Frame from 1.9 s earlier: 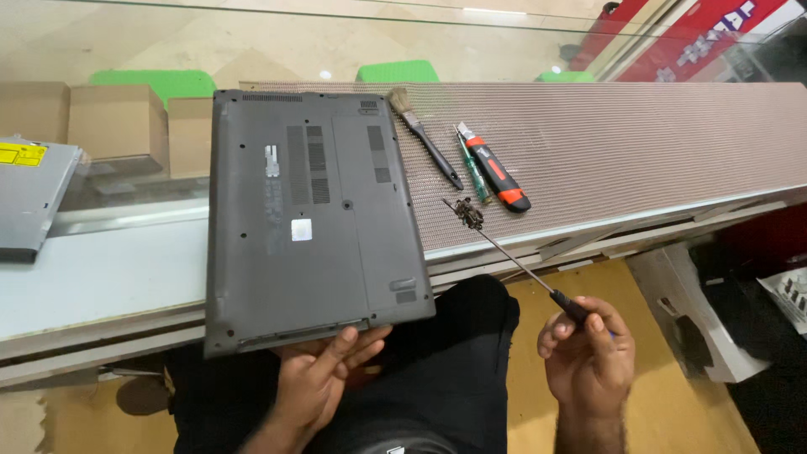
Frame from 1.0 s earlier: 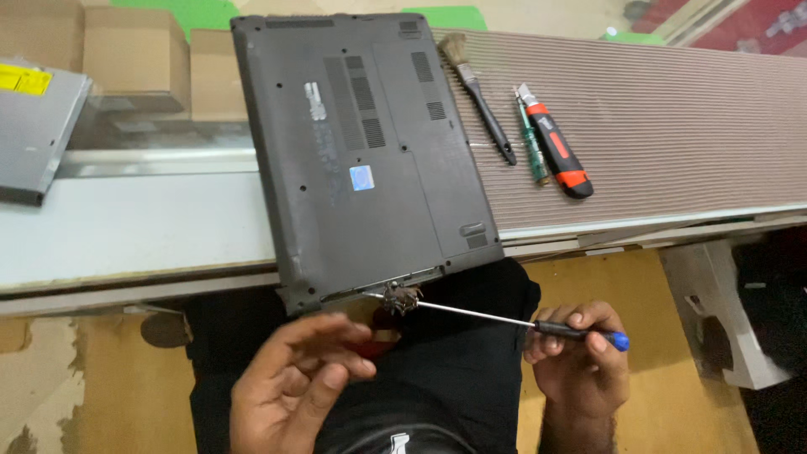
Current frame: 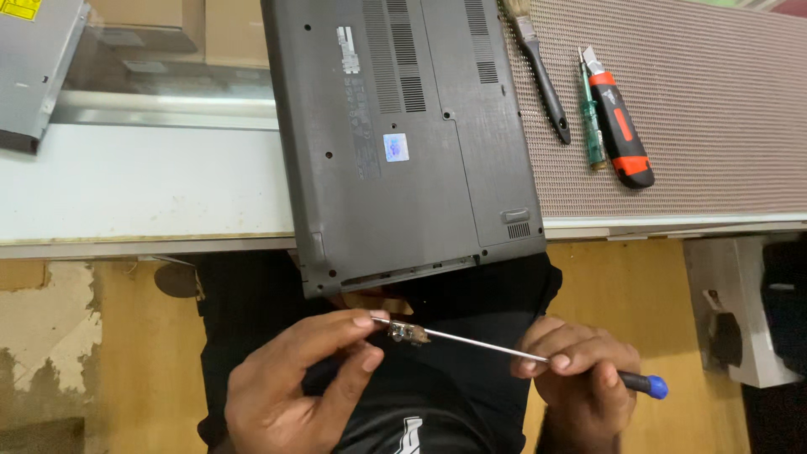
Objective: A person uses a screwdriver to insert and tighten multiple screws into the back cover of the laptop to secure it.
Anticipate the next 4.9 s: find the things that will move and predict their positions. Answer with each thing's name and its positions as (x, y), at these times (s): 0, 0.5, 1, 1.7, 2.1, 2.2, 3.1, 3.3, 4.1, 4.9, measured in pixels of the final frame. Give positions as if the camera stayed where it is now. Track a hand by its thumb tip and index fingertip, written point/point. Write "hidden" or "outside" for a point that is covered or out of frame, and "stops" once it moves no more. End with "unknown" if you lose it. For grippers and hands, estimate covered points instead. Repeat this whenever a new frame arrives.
black screwdriver with blue cap and screw-covered magnet: (520, 354) (506, 358) (490, 363) (497, 357) (499, 361) (503, 361) (515, 363) (517, 363) (538, 365) (545, 363)
left hand: (375, 348)/(367, 322) (380, 333)/(369, 324) (360, 329)/(347, 333) (346, 346)/(332, 344) (353, 352)/(327, 344) (353, 355)/(324, 348) (361, 342)/(327, 330) (362, 344)/(331, 332) (369, 331)/(355, 332) (365, 330)/(343, 320)
right hand: (603, 369)/(553, 367) (579, 382)/(534, 381) (559, 387)/(513, 386) (576, 362)/(533, 370) (577, 366)/(534, 374) (577, 367)/(537, 375) (582, 366)/(543, 374) (582, 364)/(544, 371) (567, 390)/(553, 363) (602, 382)/(572, 363)

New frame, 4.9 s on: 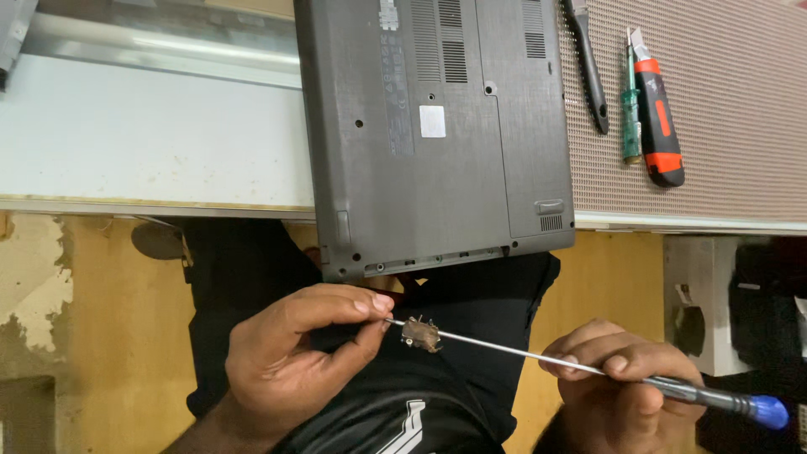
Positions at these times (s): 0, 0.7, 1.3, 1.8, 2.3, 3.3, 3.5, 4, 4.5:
black screwdriver with blue cap and screw-covered magnet: (580, 367) (581, 365) (585, 350) (580, 332) (575, 322) (520, 261) (498, 245) (492, 249) (484, 235)
left hand: (390, 320)/(369, 310) (389, 321)/(345, 277) (398, 328)/(345, 265) (381, 282)/(356, 274) (369, 278)/(358, 273) (435, 272)/(430, 272) (415, 269)/(431, 261) (422, 275)/(439, 271) (415, 268)/(435, 261)
right hand: (647, 392)/(608, 368) (627, 387)/(603, 368) (652, 377)/(616, 351) (636, 366)/(612, 328) (610, 338)/(605, 333) unknown

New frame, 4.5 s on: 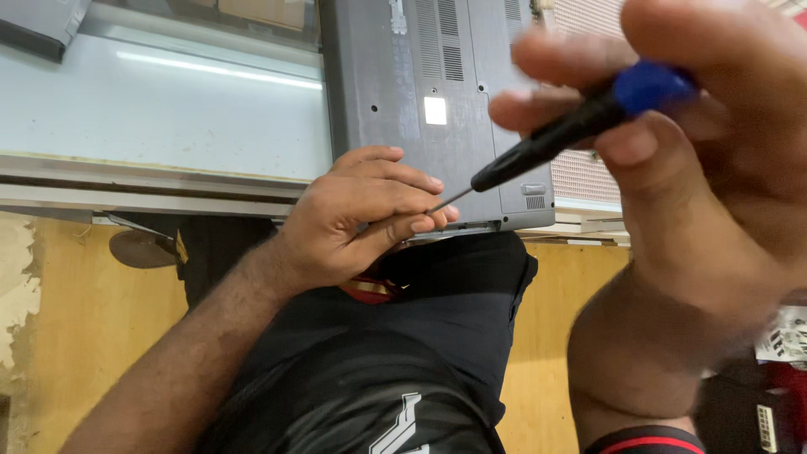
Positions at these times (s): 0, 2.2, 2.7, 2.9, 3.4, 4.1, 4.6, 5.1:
black screwdriver with blue cap and screw-covered magnet: (494, 174) (491, 184) (498, 207) (496, 198) (503, 196) (494, 214) (505, 212) (490, 206)
left hand: (428, 224)/(445, 218) (425, 224)/(444, 216) (425, 228)/(442, 222) (423, 224)/(441, 219) (438, 239)/(449, 228) (433, 243)/(449, 224) (431, 240)/(450, 224) (427, 239)/(444, 224)

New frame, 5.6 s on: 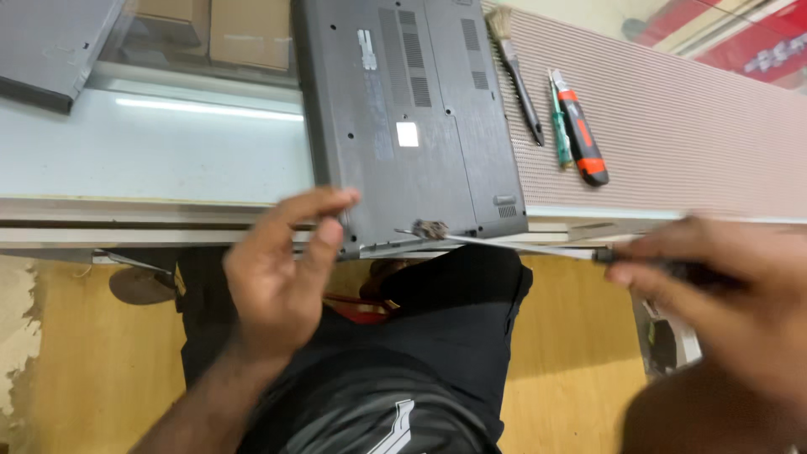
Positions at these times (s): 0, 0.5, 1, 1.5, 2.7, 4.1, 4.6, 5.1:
black screwdriver with blue cap and screw-covered magnet: (574, 252) (531, 296) (519, 278) (519, 274) (511, 301) (507, 285) (519, 279) (573, 277)
left hand: (342, 233)/(351, 200) (415, 279)/(415, 248) (411, 269)/(410, 247) (412, 259)/(417, 250) (342, 248)/(356, 246) (374, 247)/(380, 242) (372, 252)/(378, 247) (409, 279)/(416, 263)
right hand: (609, 281)/(617, 252) (552, 317)/(570, 300) (528, 310)/(554, 290) (532, 297)/(555, 289) (525, 308)/(550, 295) (522, 321)/(545, 302) (602, 324)/(603, 297) (675, 299)/(642, 282)

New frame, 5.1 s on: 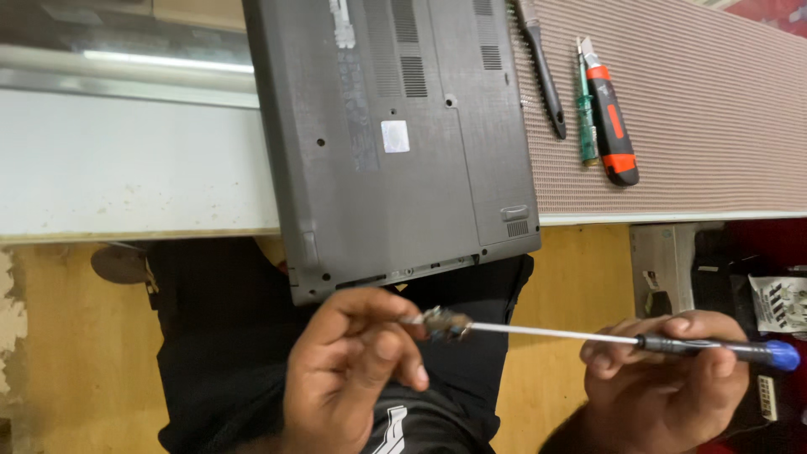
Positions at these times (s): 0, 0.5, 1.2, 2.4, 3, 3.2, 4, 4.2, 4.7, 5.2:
black screwdriver with blue cap and screw-covered magnet: (598, 337) (613, 327) (604, 316) (555, 278) (556, 284) (543, 281) (540, 284) (523, 290) (522, 307) (690, 331)
left hand: (392, 341)/(402, 308) (410, 310)/(391, 310) (412, 293)/(391, 300) (467, 288)/(494, 268) (468, 295)/(494, 267) (465, 290)/(469, 283) (456, 291)/(481, 278) (457, 292)/(479, 282) (461, 300)/(475, 288) (449, 344)/(483, 286)
right hand: (721, 361)/(679, 332) (735, 353)/(704, 336) (703, 337)/(687, 326) (669, 287)/(669, 289) (703, 310)/(663, 272) (647, 334)/(622, 281) (667, 315)/(641, 258) (600, 324)/(621, 262) (561, 325)/(648, 289) outside

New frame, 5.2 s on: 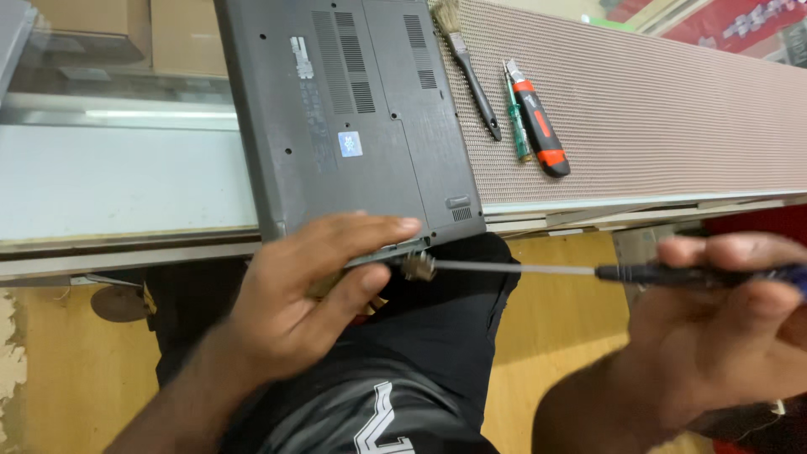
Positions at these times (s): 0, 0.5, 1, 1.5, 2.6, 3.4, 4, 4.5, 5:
black screwdriver with blue cap and screw-covered magnet: (593, 271) (562, 285) (536, 256) (535, 255) (539, 256) (538, 257) (560, 273) (567, 281) (588, 286)
left hand: (380, 272)/(407, 232) (411, 276)/(413, 260) (397, 259)/(396, 242) (406, 261)/(403, 248) (407, 250)/(414, 252) (404, 250)/(410, 254) (393, 258)/(407, 259) (394, 253)/(401, 247) (387, 249)/(386, 235)
right hand: (775, 292)/(791, 254) (692, 306)/(727, 261) (617, 269)/(588, 257) (620, 271)/(594, 245) (592, 269)/(571, 267) (591, 270)/(570, 267) (649, 293)/(613, 283) (633, 313)/(614, 293) (687, 305)/(647, 283)

